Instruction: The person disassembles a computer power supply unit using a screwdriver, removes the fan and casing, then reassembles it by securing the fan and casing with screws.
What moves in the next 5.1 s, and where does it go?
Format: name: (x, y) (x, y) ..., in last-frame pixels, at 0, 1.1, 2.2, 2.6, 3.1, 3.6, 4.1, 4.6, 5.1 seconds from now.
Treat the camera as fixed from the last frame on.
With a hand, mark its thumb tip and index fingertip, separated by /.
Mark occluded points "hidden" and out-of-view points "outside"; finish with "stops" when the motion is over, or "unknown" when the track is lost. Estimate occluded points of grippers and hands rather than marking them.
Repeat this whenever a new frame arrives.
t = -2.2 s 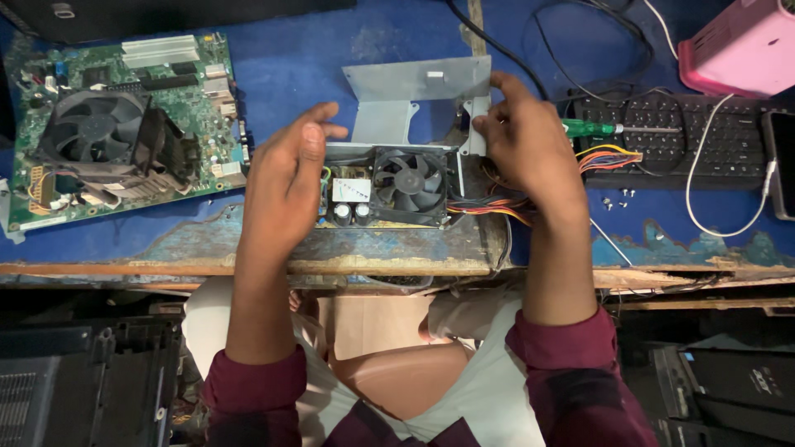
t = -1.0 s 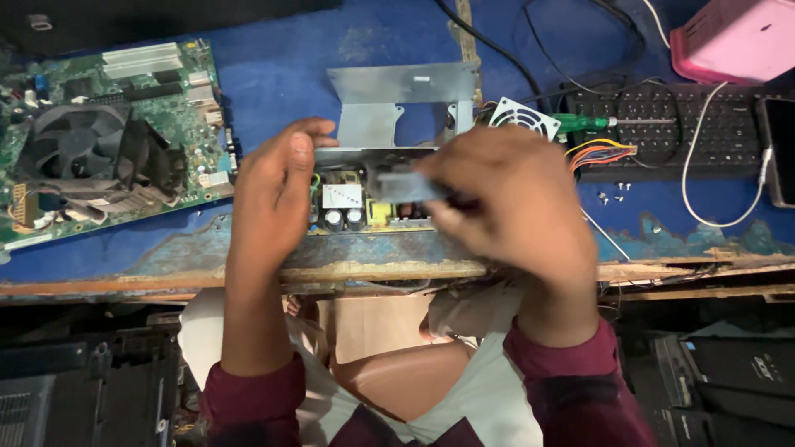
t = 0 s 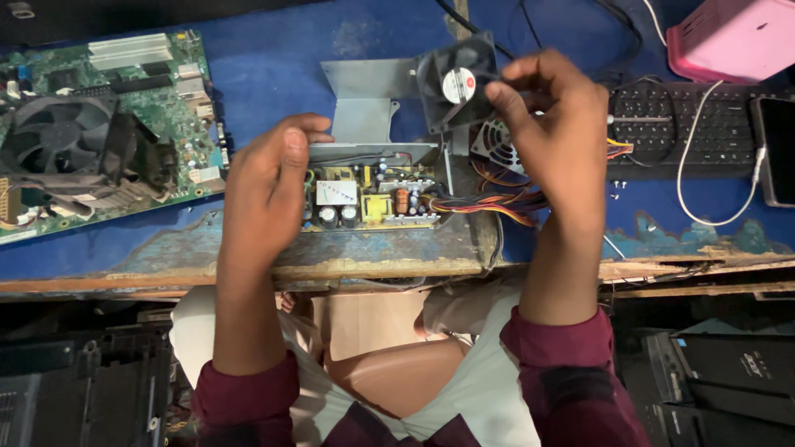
black square cooling fan: (457, 83) (458, 95) (458, 95) (465, 106) (462, 107) (462, 107) (445, 149) (435, 179) (435, 184)
grey metal power supply cover: (375, 93) (375, 93) (375, 93) (375, 93) (375, 93) (375, 93) (375, 93) (375, 93) (406, 100)
power supply base with circuit board and wires: (373, 189) (348, 190) (366, 192) (370, 194) stops
left hand: (299, 127)/(324, 127) (238, 147)/(313, 122) (321, 237)/(315, 144) (320, 233)/(318, 146) (325, 234)/(317, 148) (339, 240)/(321, 139) (362, 187)/(351, 141) (380, 231)/(366, 154) (381, 224)/(373, 153)
right hand: (489, 88)/(505, 75) (420, 224)/(418, 210) (506, 155)/(518, 116) (500, 144)/(513, 99) (480, 141)/(498, 65) (487, 129)/(495, 71) (491, 140)/(497, 130) (498, 194)/(488, 168) (469, 140)/(475, 87)

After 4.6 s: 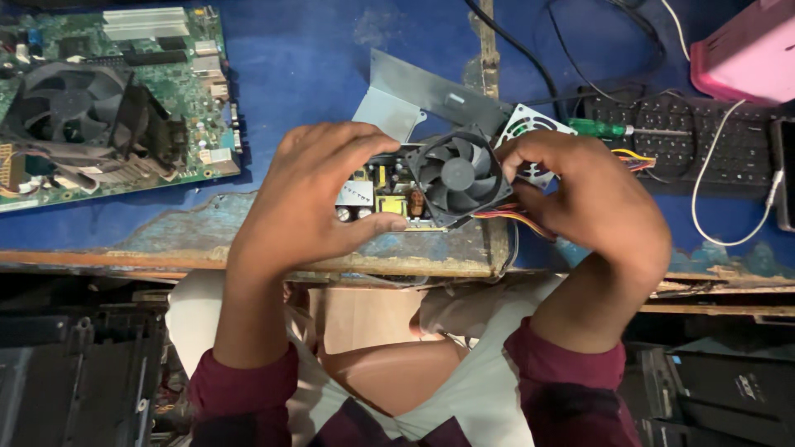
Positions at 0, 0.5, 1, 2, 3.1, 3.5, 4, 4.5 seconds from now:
black square cooling fan: (458, 175) (458, 180) (458, 180) (458, 180) (474, 145) (455, 179) stops
grey metal power supply cover: (416, 97) (448, 90) (488, 82) (411, 124) (167, 55) (326, 98) (408, 174) (368, 176)
left hand: (398, 224)/(391, 144) (399, 217)/(398, 143) (403, 216)/(398, 140) (313, 150)/(310, 142) (140, 109)/(128, 91) (245, 157)/(207, 127) (329, 218)/(306, 215) (280, 136)/(273, 103)
right hand: (520, 195)/(512, 167) (492, 137)/(504, 83) (526, 90)/(544, 91) (493, 142)/(537, 82) (489, 139)/(477, 105) (466, 234)/(464, 120) (504, 252)/(499, 104) (458, 314)/(441, 276)

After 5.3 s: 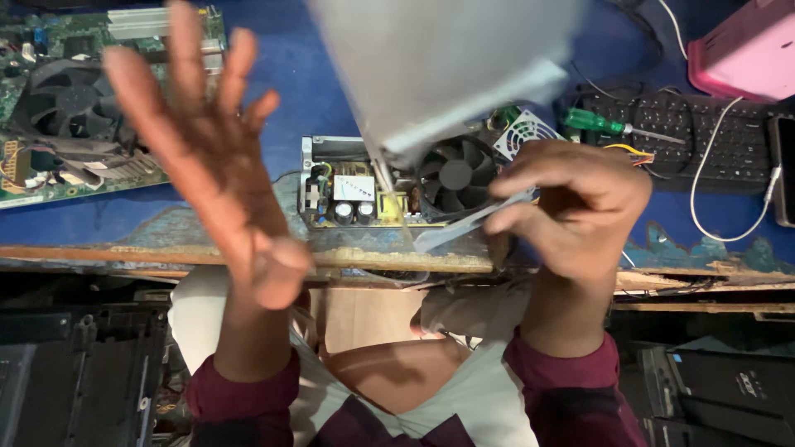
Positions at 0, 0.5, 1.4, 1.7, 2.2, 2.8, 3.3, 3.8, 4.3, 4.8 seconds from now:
black square cooling fan: (456, 176) (456, 176) (456, 176) (460, 177) (443, 174) (427, 180) stops
grey metal power supply cover: (441, 93) (404, 190) (407, 186) (411, 196) (409, 193) (408, 184) (403, 182) (386, 179) stops
left hand: (338, 226)/(206, 69) (378, 260)/(305, 99) (395, 244)/(391, 131) (394, 254)/(399, 142) (396, 251)/(399, 136) (395, 235)/(396, 132) (398, 239)/(389, 130) (370, 232)/(370, 131) (378, 233)/(377, 134) (388, 229)/(384, 126)
right hand: (493, 214)/(505, 182) (533, 161)/(514, 143) (511, 209)/(498, 120) (494, 226)/(475, 125) (469, 230)/(460, 132) (500, 281)/(511, 112) (456, 245)/(489, 100) (443, 235)/(463, 107) (449, 232)/(469, 114) (442, 234)/(450, 123)

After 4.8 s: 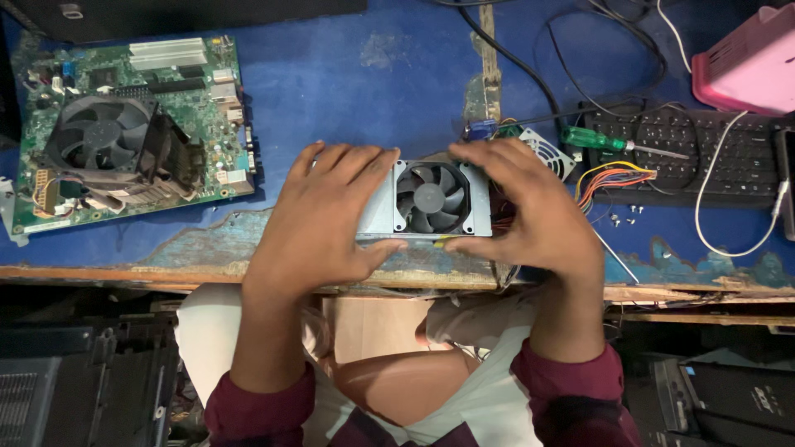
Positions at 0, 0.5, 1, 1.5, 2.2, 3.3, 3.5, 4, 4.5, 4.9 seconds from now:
square metal fan grille: (547, 155) (547, 155) (547, 155) (547, 155) (547, 155) (547, 155) (547, 155) (537, 159) (516, 163) (436, 203)
left hand: (395, 247)/(391, 148) (400, 247)/(396, 150) (400, 249)/(398, 156) (404, 247)/(400, 152) (403, 247)/(397, 152) (415, 252)/(401, 153) (411, 248)/(402, 154) (411, 247)/(401, 153) (412, 254)/(401, 158) (411, 254)/(400, 158)
right hand: (448, 253)/(455, 145) (430, 222)/(435, 198) (420, 218)/(419, 178) (428, 218)/(423, 189) (439, 212)/(436, 187) (445, 220)/(447, 190) (543, 152)/(545, 133) (532, 201)/(549, 138) (522, 230)/(517, 153) (456, 252)/(433, 193)

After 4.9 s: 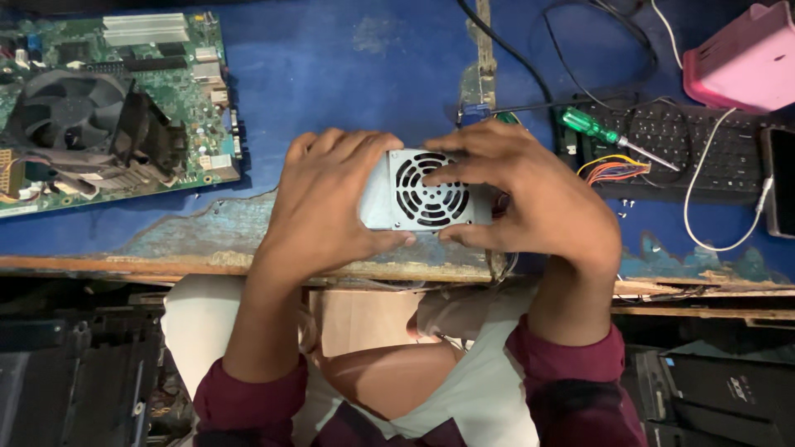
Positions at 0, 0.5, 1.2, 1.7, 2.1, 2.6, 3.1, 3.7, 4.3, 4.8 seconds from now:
green-handled screwdriver: (610, 134) (610, 134) (610, 134) (610, 134) (610, 134) (610, 134) (593, 125) (759, 90) (705, 169) (707, 165)
right hand: (452, 240)/(429, 179) (456, 237)/(434, 178) (458, 238)/(431, 175) (460, 238)/(431, 177) (459, 236)/(430, 175) (483, 219)/(477, 133) (586, 146)/(592, 105) (778, 107)/outside (719, 162)/(764, 109) (731, 163)/(777, 114)

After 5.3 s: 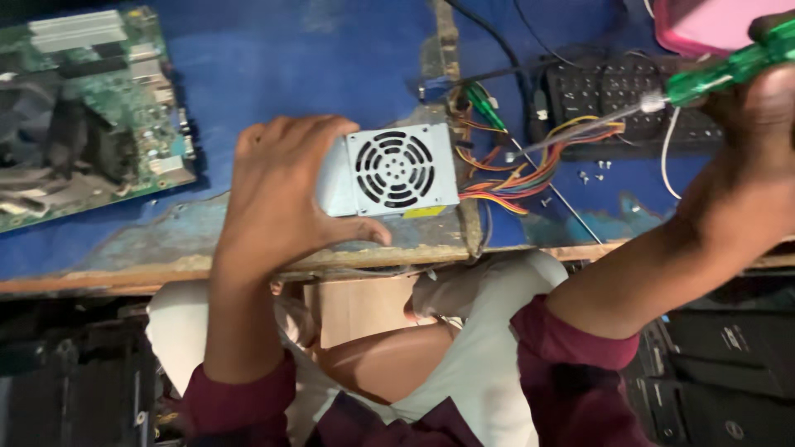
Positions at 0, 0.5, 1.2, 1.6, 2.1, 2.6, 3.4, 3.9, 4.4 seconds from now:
green-handled screwdriver: (689, 84) (568, 59) (558, 64) (549, 64) (527, 57) (475, 31) (480, 44) (469, 33) (472, 22)
right hand: (768, 84)/(769, 47) (634, 38)/outside (631, 35)/outside (622, 39)/outside (579, 39)/outside (493, 31)/outside (509, 28)/outside (476, 38)/outside (439, 23)/outside

